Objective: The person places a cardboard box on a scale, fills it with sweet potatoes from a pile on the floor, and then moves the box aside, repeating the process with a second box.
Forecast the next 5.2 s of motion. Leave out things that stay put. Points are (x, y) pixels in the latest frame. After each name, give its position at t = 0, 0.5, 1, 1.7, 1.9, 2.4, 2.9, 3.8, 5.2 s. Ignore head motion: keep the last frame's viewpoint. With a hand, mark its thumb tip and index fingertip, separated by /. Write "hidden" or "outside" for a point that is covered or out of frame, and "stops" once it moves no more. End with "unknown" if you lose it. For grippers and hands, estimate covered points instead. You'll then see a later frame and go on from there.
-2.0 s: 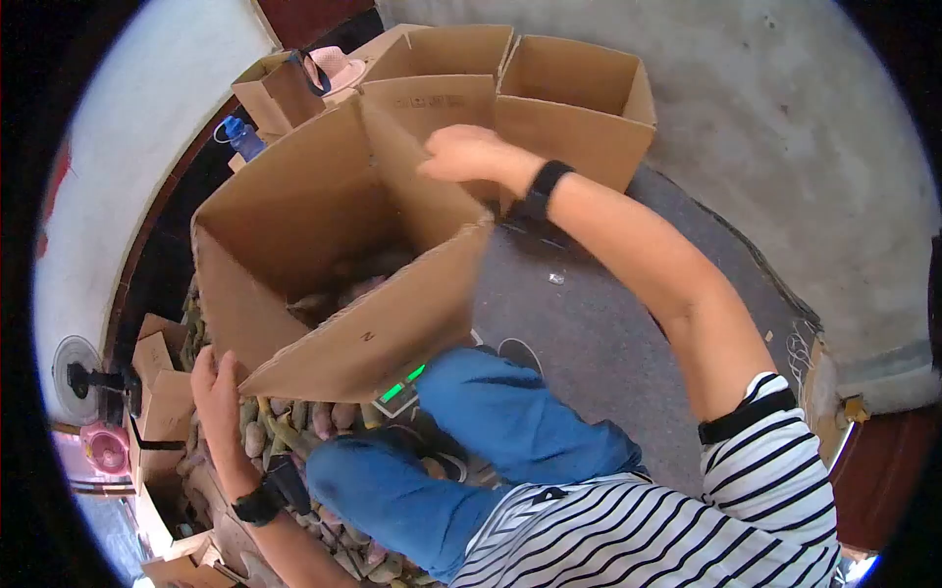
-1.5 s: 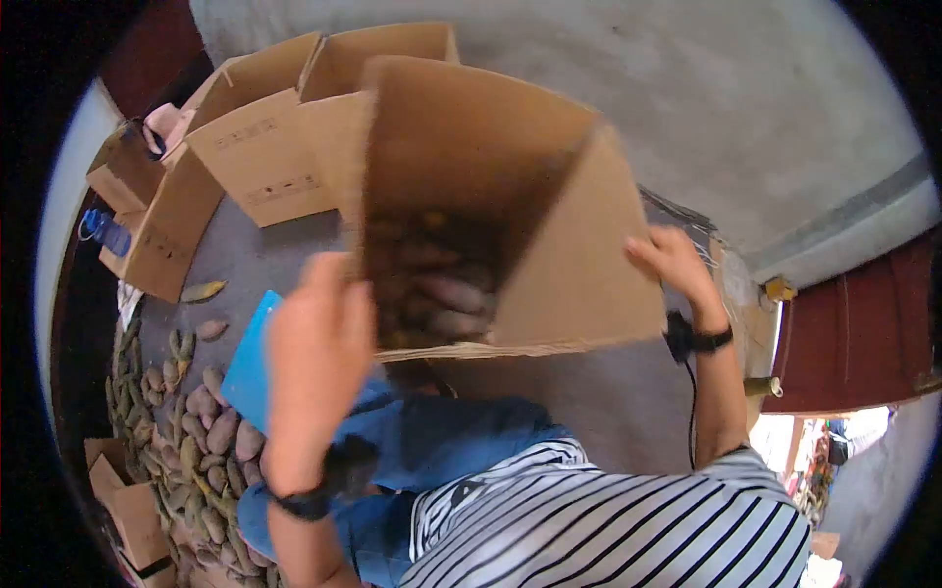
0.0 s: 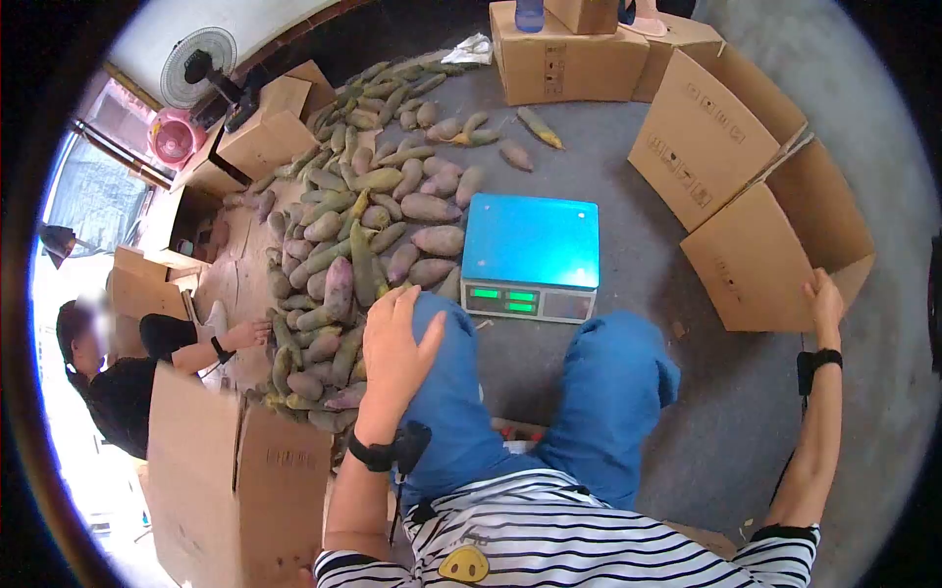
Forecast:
open cardboard box: (777, 243) (748, 312) (733, 295) (525, 168) (525, 164) (536, 165) (552, 170) (572, 154) (563, 171)
slender green sweet potato: hidden hidden hidden hidden hidden (382, 319) (416, 314) hidden hidden
left hand: (439, 318)/(414, 289) (461, 327)/(434, 295) (402, 382)/(389, 366) (392, 409)/(380, 400) (392, 410)/(380, 404) (396, 332)/(378, 326) (408, 337)/(402, 349) (334, 216)/(330, 199) (354, 320)/(347, 309)
right hand: (806, 283)/(813, 277) (772, 348)/(783, 346) (810, 341)/(814, 340) (569, 198)/(591, 170) (564, 202)/(571, 159) (556, 184)/(553, 161) (554, 195)/(558, 174) (567, 209)/(577, 203) (553, 207)/(559, 192)

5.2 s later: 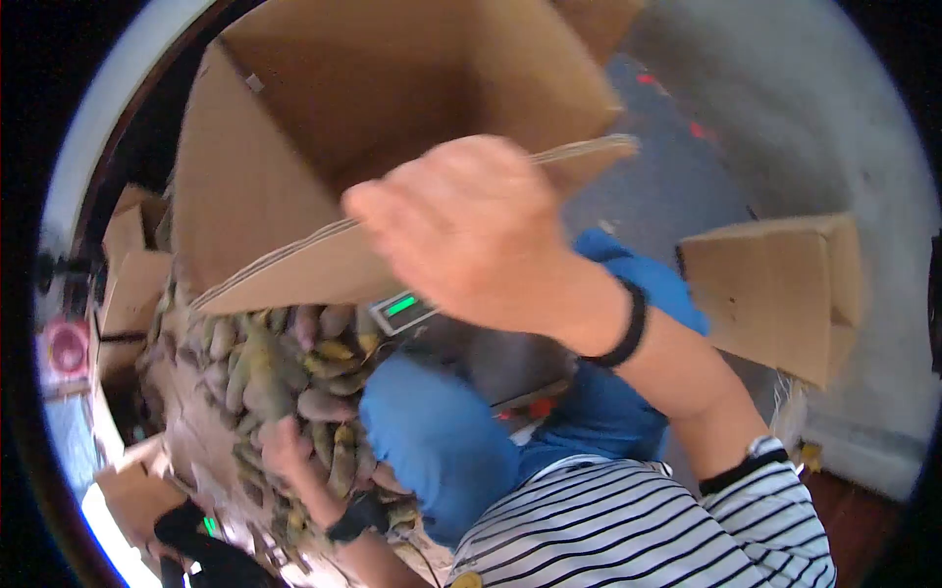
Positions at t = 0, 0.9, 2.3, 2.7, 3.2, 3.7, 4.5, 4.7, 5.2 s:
open cardboard box: (773, 294) (773, 294) (679, 109) (650, 124) (688, 119) stops
green sweet potato with yellow tip: (343, 463) (343, 463) (343, 463) (343, 463) (343, 463) (343, 463) (343, 463) (343, 463) (371, 451)
left hand: (299, 424)/(286, 418) (402, 417)/(372, 376) (420, 429)/(384, 389) (442, 425)/(386, 385) unknown
right hand: (389, 235)/(384, 210) (813, 247)/(842, 231) (706, 125)/(709, 125) (673, 89)/(675, 65) (424, 163)/(431, 123) (421, 170)/(458, 135) (430, 163)/(463, 105) (425, 165)/(459, 112) (418, 177)/(451, 133)

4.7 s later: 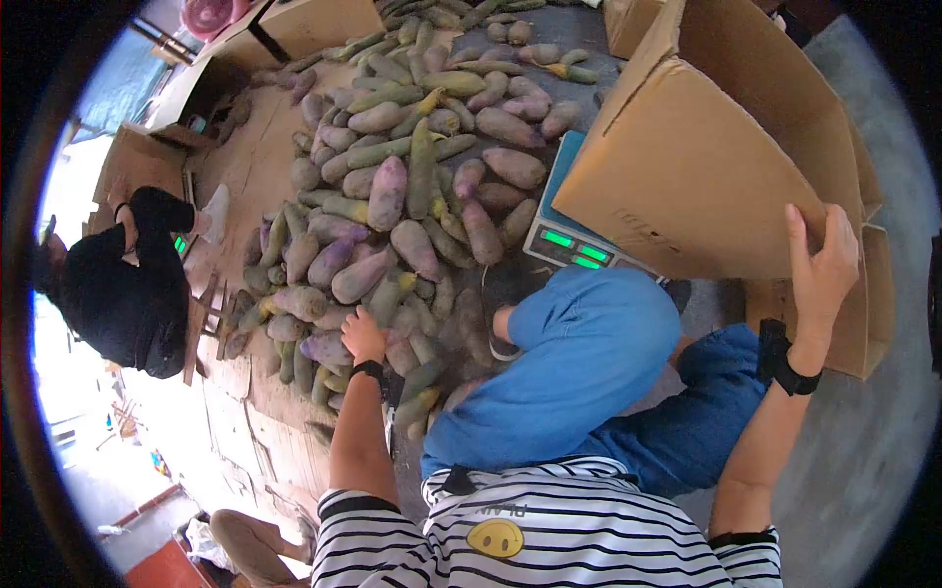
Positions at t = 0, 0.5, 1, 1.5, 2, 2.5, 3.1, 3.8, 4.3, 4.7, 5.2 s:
green sweet potato with yellow tip: (387, 300) (436, 318) (667, 26) hidden hidden hidden hidden hidden hidden hidden hidden
gray-green sweet potato: hidden hidden hidden hidden (424, 360) (418, 329) (773, 132) hidden hidden hidden hidden
green sweet potato with yellow tip: hidden hidden hidden hidden (426, 404) (426, 404) (426, 404) (418, 395) (413, 337) hidden hidden
left hand: (383, 333)/(360, 312) (436, 334)/(434, 333) (736, 125)/(695, 24) (726, 109)/(718, 49) (431, 384)/(423, 359) (432, 358)/(417, 334) (750, 44)/outside (422, 412)/(417, 392) (428, 363)/(408, 344) outside (417, 305)/(399, 287)
right hand: (795, 208)/(822, 206) (797, 211)/(822, 214) (797, 227)/(823, 241) (793, 239)/(822, 242) (799, 235)/(821, 237) (798, 233)/(824, 236) (798, 238)/(823, 242) (800, 228)/(823, 228) (797, 230)/(820, 234) unknown

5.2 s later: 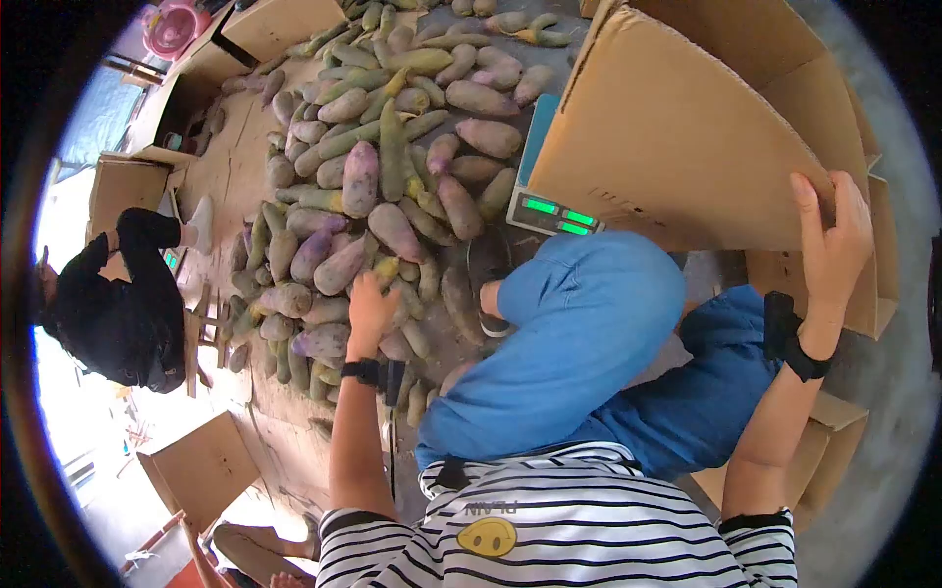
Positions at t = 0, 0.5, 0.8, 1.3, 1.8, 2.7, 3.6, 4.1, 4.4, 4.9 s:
gray-green sweet potato: (395, 344) (395, 344) (397, 309) (560, 5) hidden hidden hidden hidden hidden hidden
left hand: (397, 289)/(378, 273) (393, 335)/(372, 311) (413, 322)/(394, 321) (568, 101)/(500, 31) (459, 206)/(443, 194) (459, 283)/(440, 270) (530, 210)/(504, 171) (669, 369)/(694, 303) (669, 364)/(705, 309) (669, 368)/(706, 311)
right hand: (797, 176)/(823, 178) (791, 170)/(820, 167) (787, 162)/(821, 157) (785, 173)/(821, 171) (790, 178)/(823, 175) (793, 178)/(824, 175) (794, 186)/(828, 191) stops

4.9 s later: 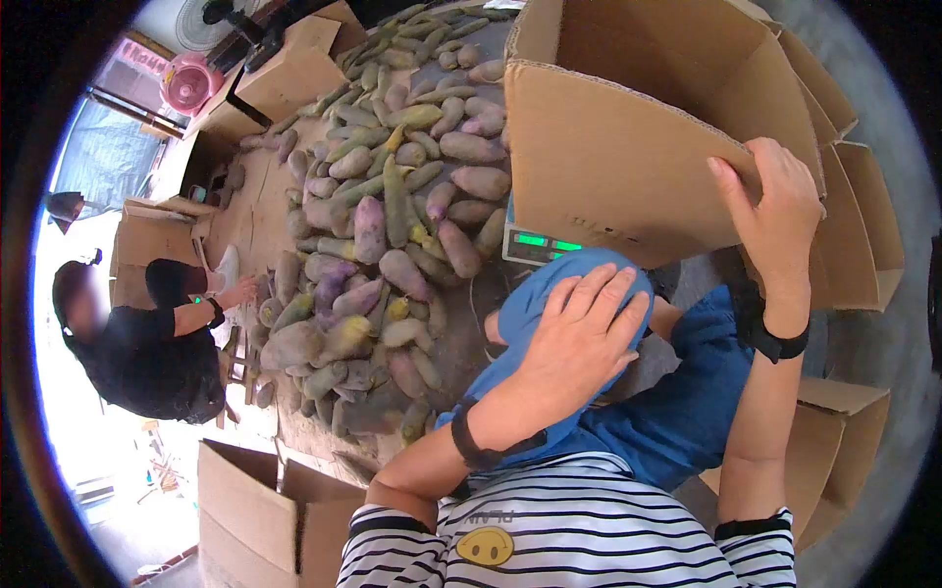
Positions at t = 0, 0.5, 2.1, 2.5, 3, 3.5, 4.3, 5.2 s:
purple and gray sweet potato: hidden hidden (420, 162) (703, 50) hidden hidden hidden hidden
long green sweet potato with yellow tip: hidden hidden hidden hidden (428, 353) (428, 353) (412, 274) hidden
left hand: (624, 358)/(643, 298) (464, 324)/(451, 291) (399, 231)/(350, 189) (694, 63)/outside (423, 241)/(399, 218) (444, 381)/(433, 361) (408, 278)/(396, 260) (370, 392)/(347, 374)
right hand: (718, 162)/(747, 154) (714, 156)/(746, 147) (720, 159)/(743, 161) (733, 177)/(763, 176) (723, 168)/(751, 171) (712, 153)/(744, 141) (705, 154)/(739, 143) (723, 152)/(752, 139)

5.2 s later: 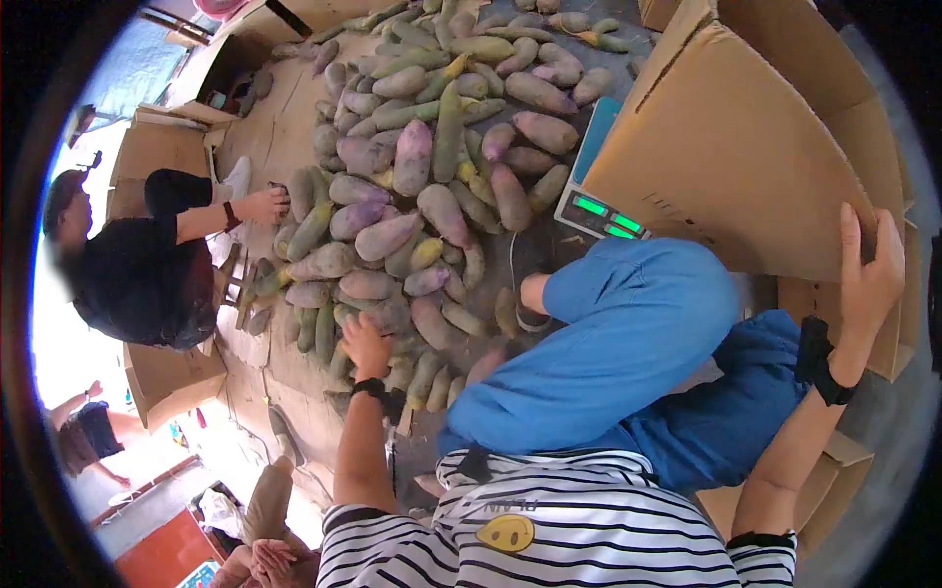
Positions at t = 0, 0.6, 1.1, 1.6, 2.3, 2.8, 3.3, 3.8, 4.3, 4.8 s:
purple and gray sweet potato: (386, 318) (395, 324) (498, 170) hidden hidden hidden hidden hidden hidden hidden
plump pinkish sweet potato: (443, 215) (443, 215) (443, 215) (443, 215) (443, 215) (443, 215) (443, 215) (451, 213) (459, 233) hidden
left hand: (383, 338)/(361, 315) (411, 344)/(398, 356) (455, 205)/(464, 187) (614, 47)/(581, 38) (467, 315)/(464, 300) (463, 313)/(461, 296) (448, 336)/(437, 331) (448, 206)/(431, 182) (459, 223)/(449, 203) (475, 262)/(468, 225)
right hand: (850, 211)/(870, 209) (850, 208)/(873, 209) (849, 212)/(871, 216) (848, 215)/(869, 218) (906, 244)/(927, 238) (899, 261)/(916, 253) (863, 227)/(878, 214) (863, 225)/(878, 216) (866, 230)/(879, 223) (860, 223)/(877, 215)

